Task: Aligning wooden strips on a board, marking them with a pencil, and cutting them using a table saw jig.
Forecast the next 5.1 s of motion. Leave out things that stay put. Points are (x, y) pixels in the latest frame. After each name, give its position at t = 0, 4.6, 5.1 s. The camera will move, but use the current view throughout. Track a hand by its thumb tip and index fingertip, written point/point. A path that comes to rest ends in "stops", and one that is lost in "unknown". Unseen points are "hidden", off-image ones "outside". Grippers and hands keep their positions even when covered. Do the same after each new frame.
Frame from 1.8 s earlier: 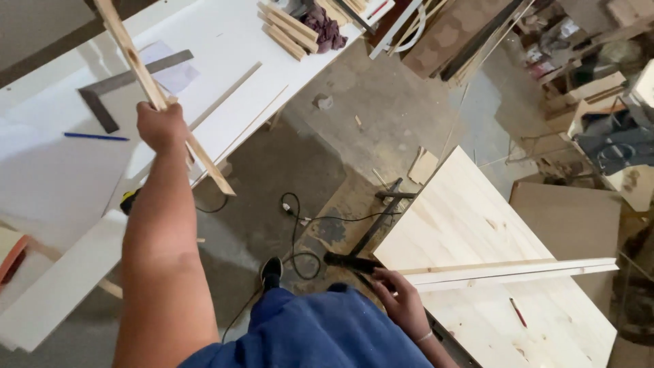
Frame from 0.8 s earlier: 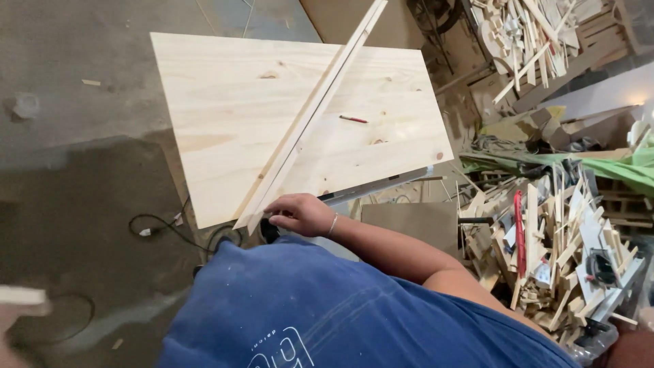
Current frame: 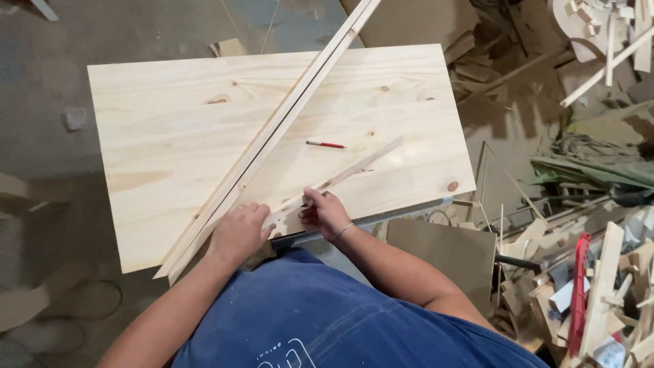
short mitered wooden strip: (325, 187) (313, 194) (293, 197)
large pine board: (281, 148) (285, 149) (255, 144)
pair of long mitered wooden strips: (274, 133) (263, 136) (225, 127)
red pencil: (326, 144) (318, 145) (280, 151)
left hand: (271, 227)/(263, 216) (101, 184)/(117, 218) (48, 245)/(85, 262)
right hand: (303, 189)/(309, 200) (444, 179)/(437, 170) unknown

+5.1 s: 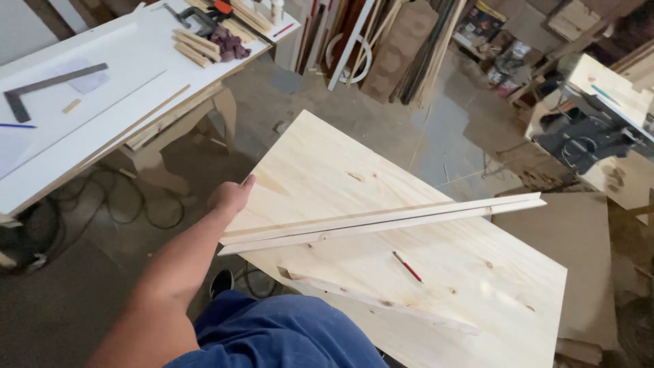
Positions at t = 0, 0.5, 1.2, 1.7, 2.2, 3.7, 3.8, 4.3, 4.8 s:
short mitered wooden strip: (380, 303) (276, 224) (153, 148) (161, 106) (151, 89) stops
large pine board: (388, 245) (296, 179) (135, 165) (147, 158) (148, 161) (185, 109) (187, 112) (193, 109) (133, 143)
pair of long mitered wooden strips: (386, 220) (247, 153) (83, 113) (102, 85) (94, 75) (105, 91) (108, 91) (108, 103) (108, 103)
red pencil: (408, 267) (296, 177) (143, 109) (147, 79) (137, 69) (138, 64) (139, 66) stops
left hand: (255, 176)/(243, 199) (66, 163)/(70, 199) outside (20, 234)/(18, 245) outside outside outside outside (1, 192)/(2, 202)

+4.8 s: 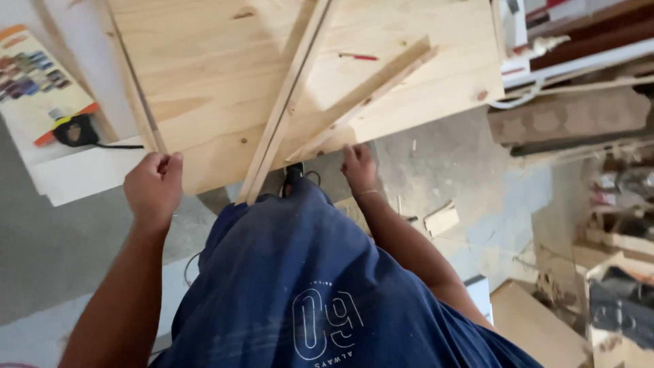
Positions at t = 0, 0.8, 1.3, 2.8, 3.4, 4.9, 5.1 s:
short mitered wooden strip: (366, 105) (361, 142) (407, 229) (436, 323) (446, 333) (438, 352) (434, 351)
left hand: (178, 158)/(172, 163) (237, 201)/(225, 193) (329, 267)/(338, 238) (408, 346)/(416, 349) (422, 357)/(427, 362) outside outside
right hand: (347, 146)/(349, 155) (335, 159)/(347, 140) (376, 239)/(385, 229) outside outside outside outside

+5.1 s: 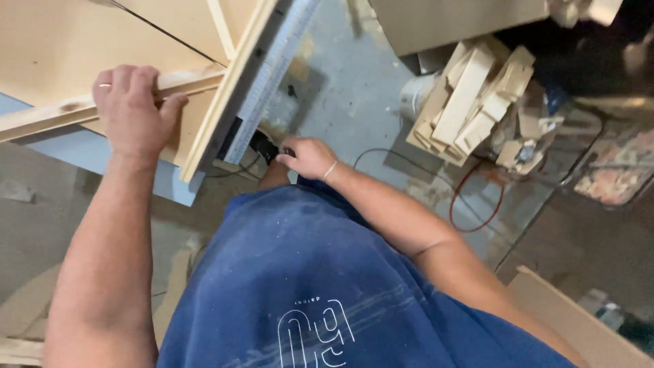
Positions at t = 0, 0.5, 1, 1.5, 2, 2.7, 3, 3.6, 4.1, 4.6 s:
short mitered wooden strip: (87, 104) (113, 92) (134, 82) (61, 107) (38, 106) (20, 97) (30, 88) (17, 53) (15, 41) (42, 20)
wooden miter sled jig: (143, 46) (143, 46) (143, 46) (143, 46) (143, 46) outside outside outside outside outside
right hand: (279, 160)/(285, 157) (266, 163)/(270, 160) (189, 155)/(190, 132) (190, 156)/(196, 143) (257, 150)/(265, 148) (252, 32)/(238, 8) (244, 27)/(227, 2) outside outside outside

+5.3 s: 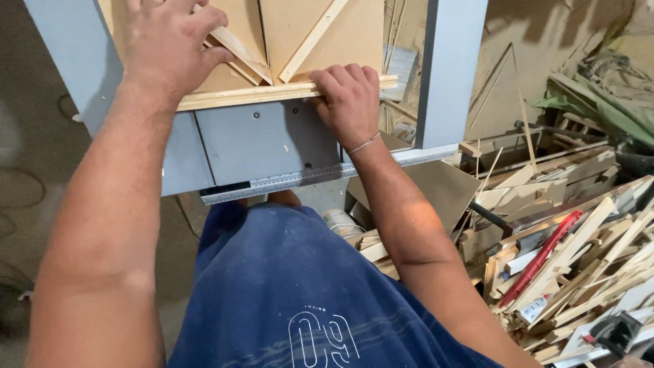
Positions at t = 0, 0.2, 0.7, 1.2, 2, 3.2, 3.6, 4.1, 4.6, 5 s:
short mitered wooden strip: (220, 34) (221, 33) (224, 35) (219, 30) (217, 26) (217, 20) (218, 19) (217, 16) (216, 13) (216, 11)
wooden miter sled jig: (266, 33) (265, 33) (265, 32) (263, 24) (261, 19) (259, 11) (259, 12) (259, 8) (257, 6) (257, 2)
left hand: (226, 53)/(219, 24) (227, 50)/(218, 22) (228, 51)/(220, 20) (226, 51)/(220, 22) (224, 47)/(220, 19) (224, 40)/(217, 12) (223, 37)/(215, 10) (224, 37)/(215, 8) (224, 34)/(214, 7) (222, 29)/(213, 1)
right hand: (313, 97)/(314, 80) (310, 97)/(313, 79) (312, 97)/(311, 77) (309, 97)/(312, 78) (315, 89)/(312, 76) (321, 82)/(311, 68) (311, 81)/(309, 65) (317, 80)/(308, 64) (308, 78)/(309, 61) (310, 74)/(308, 59)

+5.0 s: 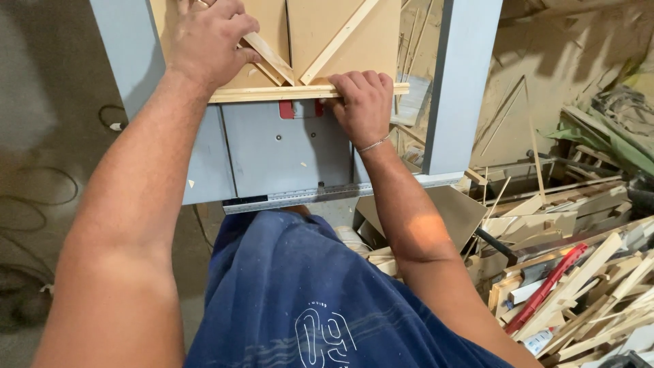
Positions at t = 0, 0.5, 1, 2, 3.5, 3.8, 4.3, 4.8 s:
short mitered wooden strip: (253, 40) (254, 38) (254, 34) (253, 22) (158, 135) (126, 160) (7, 268) outside
wooden miter sled jig: (289, 34) (288, 31) (287, 28) (288, 16) (285, 97) stops
left hand: (257, 54)/(252, 32) (257, 52)/(252, 29) (256, 49)/(251, 27) (256, 40)/(249, 11) (251, 143)/(253, 136) (225, 153)/(226, 151) (81, 297)/(67, 292) outside
right hand: (332, 97)/(331, 84) (332, 94)/(330, 80) (329, 91)/(330, 78) (328, 82)/(330, 67) (271, 189)/(276, 171) (251, 207)/(255, 192) (165, 248)/(188, 225) (78, 299)/(84, 278)

